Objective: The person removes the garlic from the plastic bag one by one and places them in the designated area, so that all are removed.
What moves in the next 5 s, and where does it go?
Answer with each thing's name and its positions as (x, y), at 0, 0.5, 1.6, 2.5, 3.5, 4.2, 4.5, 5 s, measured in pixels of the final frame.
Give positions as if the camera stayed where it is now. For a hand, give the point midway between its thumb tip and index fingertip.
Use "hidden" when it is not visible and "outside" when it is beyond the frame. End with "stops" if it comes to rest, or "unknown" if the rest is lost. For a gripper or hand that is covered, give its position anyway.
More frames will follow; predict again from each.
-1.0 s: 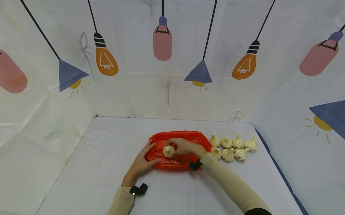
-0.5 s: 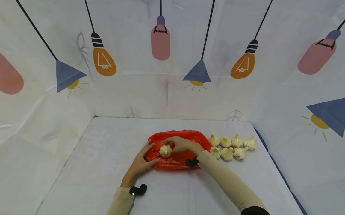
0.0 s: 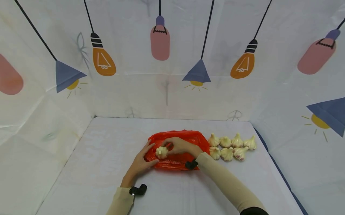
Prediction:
white garlic bulb: (162, 152) (161, 152) (164, 143) (178, 138) (207, 139) (224, 145) (236, 146) (240, 149)
right hand: (163, 154) (164, 152) (168, 145) (183, 141) (214, 145) (232, 151) (243, 153) (247, 154)

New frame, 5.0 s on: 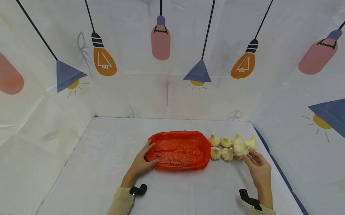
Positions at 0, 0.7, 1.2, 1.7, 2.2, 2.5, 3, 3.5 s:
white garlic bulb: (241, 149) (250, 150) (252, 151) (256, 151) (256, 152) (253, 154) stops
right hand: (248, 155) (257, 156) (259, 157) (263, 157) (263, 158) (260, 159) stops

